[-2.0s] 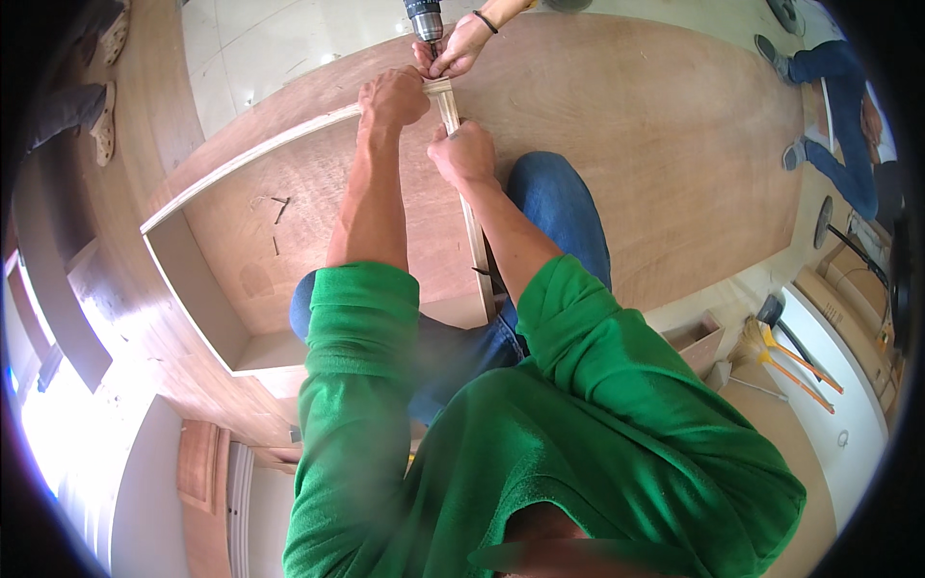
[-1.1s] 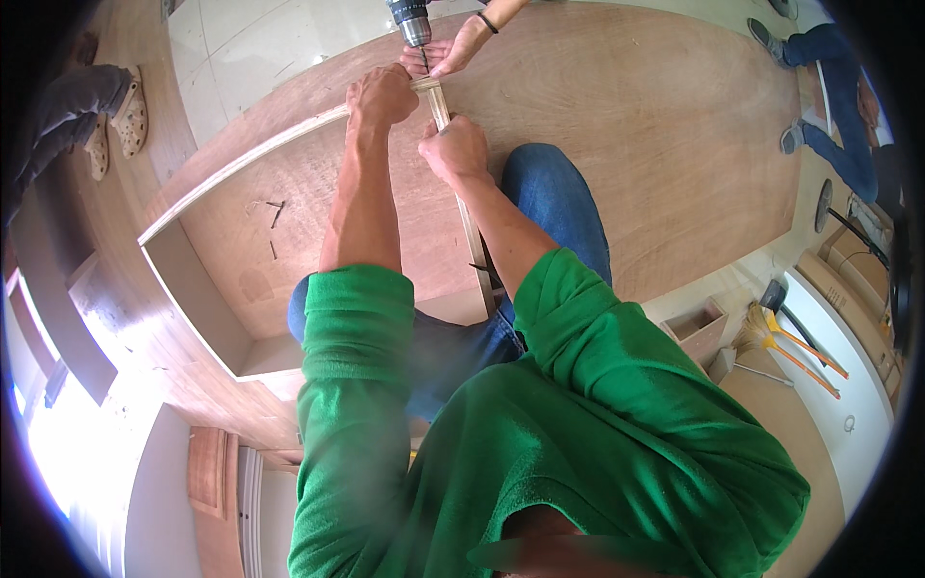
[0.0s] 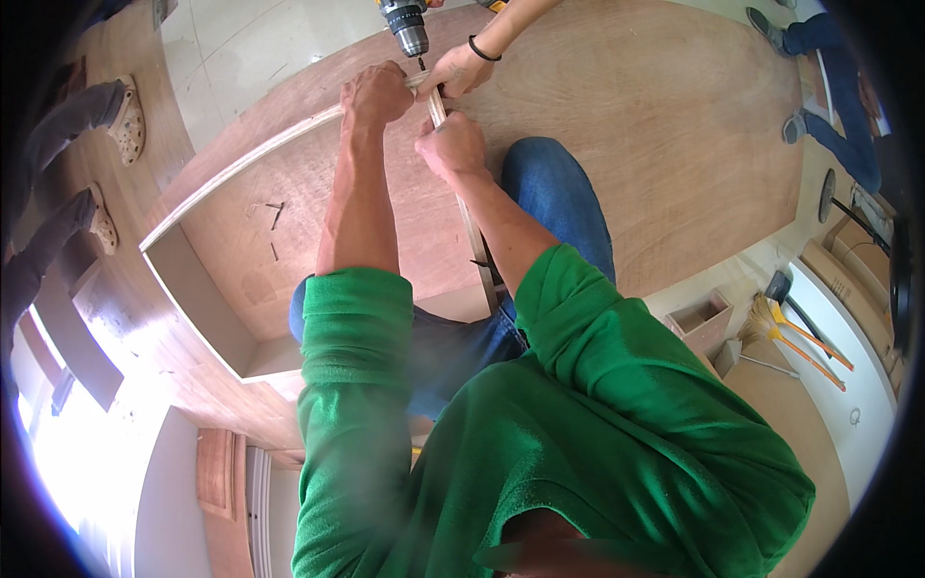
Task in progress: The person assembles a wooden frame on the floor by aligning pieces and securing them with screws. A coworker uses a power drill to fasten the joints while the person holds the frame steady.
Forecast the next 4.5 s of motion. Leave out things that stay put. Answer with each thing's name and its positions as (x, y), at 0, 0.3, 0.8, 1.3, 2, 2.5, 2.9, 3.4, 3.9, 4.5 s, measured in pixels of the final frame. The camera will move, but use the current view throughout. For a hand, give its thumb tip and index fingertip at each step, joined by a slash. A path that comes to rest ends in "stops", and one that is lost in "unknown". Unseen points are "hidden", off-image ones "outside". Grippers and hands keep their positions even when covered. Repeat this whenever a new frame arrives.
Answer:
rectangular plywood frame: (317, 231) (316, 233) (318, 228) (336, 205) (347, 203) (344, 203) (331, 209) (327, 221) (327, 215) (355, 191)
left hand: (407, 93)/(399, 79) (402, 93)/(398, 80) (391, 90)/(399, 76) (385, 106)/(414, 73) (384, 67)/(390, 72) (385, 83)/(385, 93) (397, 83)/(391, 95) (388, 65)/(374, 70) (382, 67)/(380, 76) (376, 73)/(376, 82)
right hand: (425, 137)/(430, 133) (426, 136)/(432, 132) (428, 135)/(431, 133) (413, 137)/(429, 135) (409, 147)/(430, 131) (409, 147)/(427, 133) (414, 143)/(427, 138) (443, 101)/(433, 95) (452, 98)/(433, 85) (465, 63)/(460, 80)

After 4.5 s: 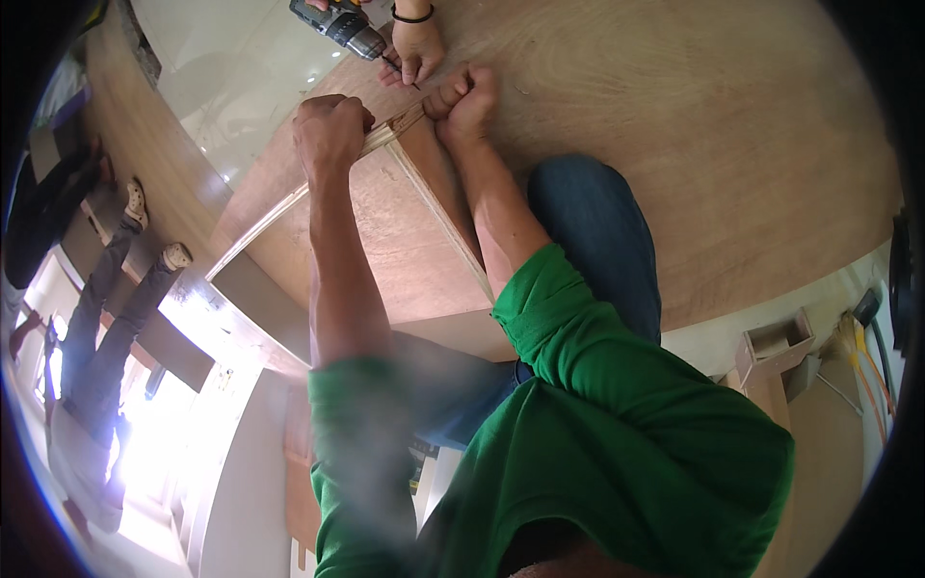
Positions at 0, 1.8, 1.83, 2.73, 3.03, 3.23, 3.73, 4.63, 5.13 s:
rectangular plywood frame: (361, 251) (361, 263) (360, 264) (345, 275) stops
left hand: (355, 110)/(365, 114) (368, 144)/(373, 119) (368, 144)/(374, 118) (373, 142)/(386, 115) (373, 140)/(387, 113) stops
right hand: (474, 58)/(471, 84) (407, 195)/(420, 113) (407, 195)/(422, 112) (414, 197)/(424, 101) (415, 196)/(426, 101) (412, 190)/(425, 101) (420, 182)/(429, 94) (414, 184)/(414, 102) (416, 170)/(423, 112)

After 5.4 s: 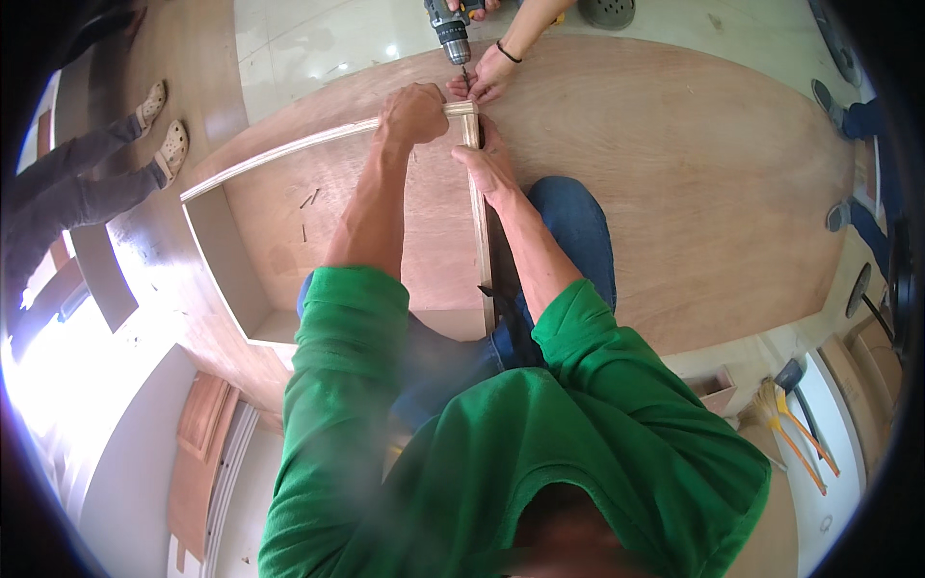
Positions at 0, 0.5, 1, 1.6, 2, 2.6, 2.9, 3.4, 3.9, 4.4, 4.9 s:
rectangular plywood frame: (344, 231) (346, 227) (345, 227) (349, 226) (351, 224) (360, 220) (360, 221) (361, 220) (361, 220) (357, 223) (349, 246)
left hand: (430, 115)/(438, 104) (429, 116)/(439, 106) (428, 117)/(439, 107) (428, 116)/(440, 106) (427, 115)/(439, 107) (425, 114)/(436, 106) (423, 114)/(432, 105) (425, 116)/(434, 107) (425, 114)/(431, 104) (424, 113)/(428, 102) (298, 242)/(272, 214)
right hand: (454, 148)/(464, 116) (455, 155)/(492, 114) (455, 147)/(484, 128) (456, 159)/(462, 156) (456, 157)/(460, 153) (452, 159)/(460, 152) (446, 161)/(457, 148) (447, 161)/(457, 145) (449, 161)/(461, 157) (450, 161)/(457, 156) (469, 177)/(503, 139)

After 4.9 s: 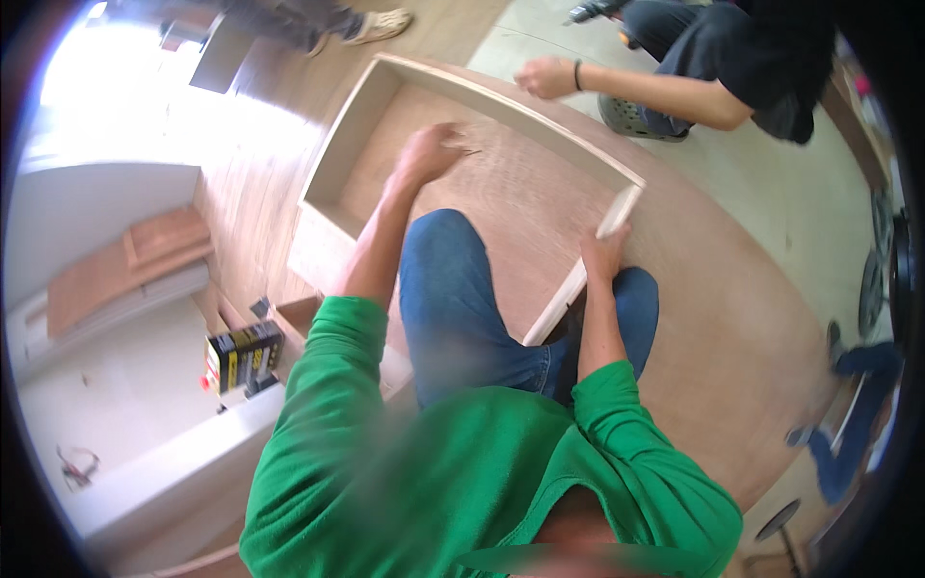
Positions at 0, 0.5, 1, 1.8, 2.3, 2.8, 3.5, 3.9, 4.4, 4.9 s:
rectangular plywood frame: (465, 205) (454, 190) (436, 189) (431, 182) (407, 161) (430, 163) (413, 138) (409, 142) (412, 142) (412, 157)
left hand: (458, 161)/(455, 128) (393, 255)/(373, 259) (398, 261)/(377, 266) (398, 262)/(382, 277) (362, 131)/(352, 127) (393, 118)/(396, 104) (387, 113)/(395, 83) (385, 112)/(400, 77) (386, 111)/(401, 83) (395, 107)/(403, 102)
right hand: (593, 228)/(627, 222) (621, 208)/(646, 187) (459, 92)/(474, 80) (467, 97)/(486, 91) (472, 107)/(489, 100) (476, 111)/(489, 106) (416, 88)/(424, 82) (417, 87)/(422, 85) (420, 92)/(427, 85) (433, 96)/(439, 91)

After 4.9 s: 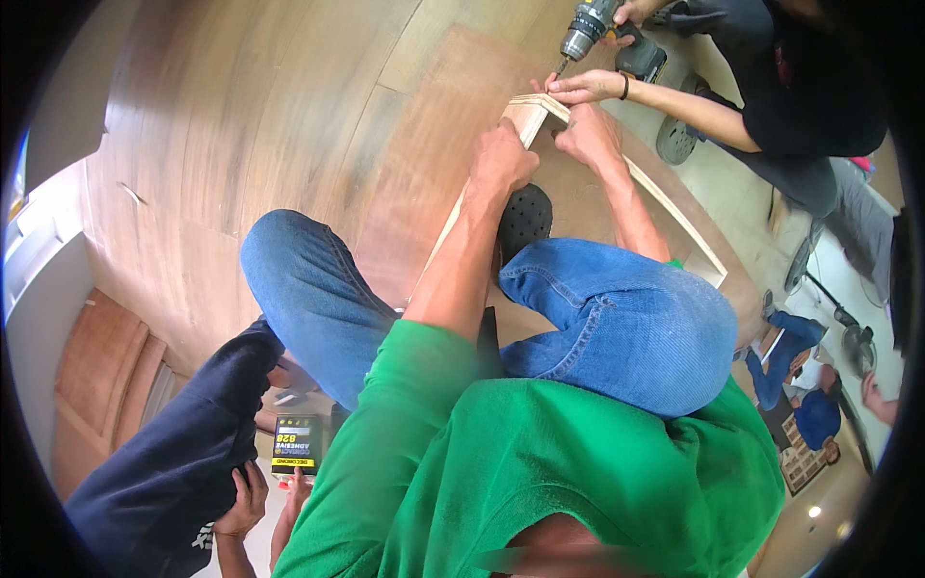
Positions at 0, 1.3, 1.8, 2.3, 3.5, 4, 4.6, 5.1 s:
rectangular plywood frame: (567, 253) (583, 257) (588, 258) stops
left hand: (518, 153)/(509, 131) (524, 148)/(527, 94) stops

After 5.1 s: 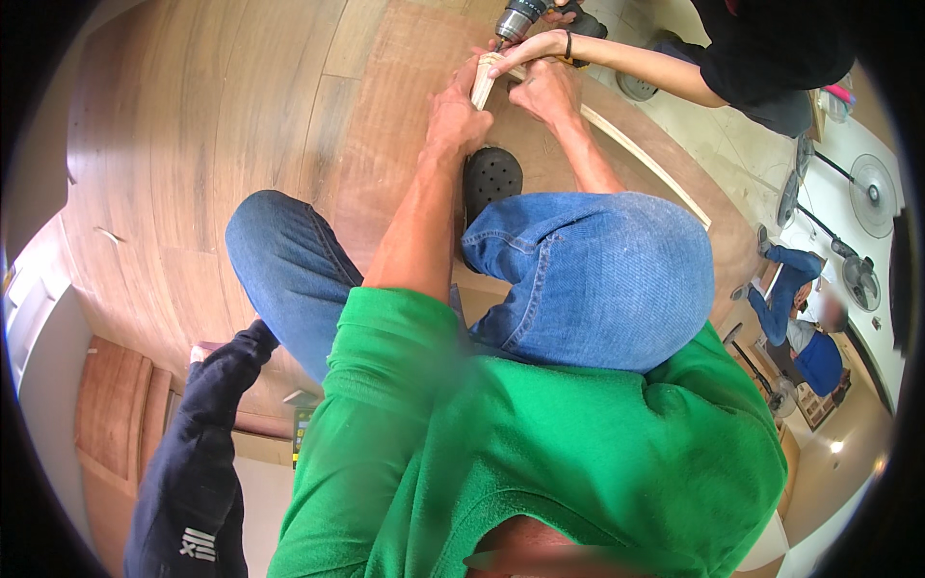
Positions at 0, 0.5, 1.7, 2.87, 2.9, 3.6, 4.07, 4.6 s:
rectangular plywood frame: (571, 211) (570, 212) (550, 200) (548, 200) (546, 199) (528, 214) stops
left hand: (470, 112)/(477, 53) (474, 115)/(473, 58) (451, 88)/(460, 63) (456, 82)/(445, 60) (457, 87)/(442, 67) (471, 148)/(458, 132) stops
right hand: (515, 88)/(518, 78) (520, 90)/(521, 81) (482, 95)/(474, 84) (482, 100)/(475, 89) (490, 104)/(482, 92) (515, 89)/(514, 71) stops

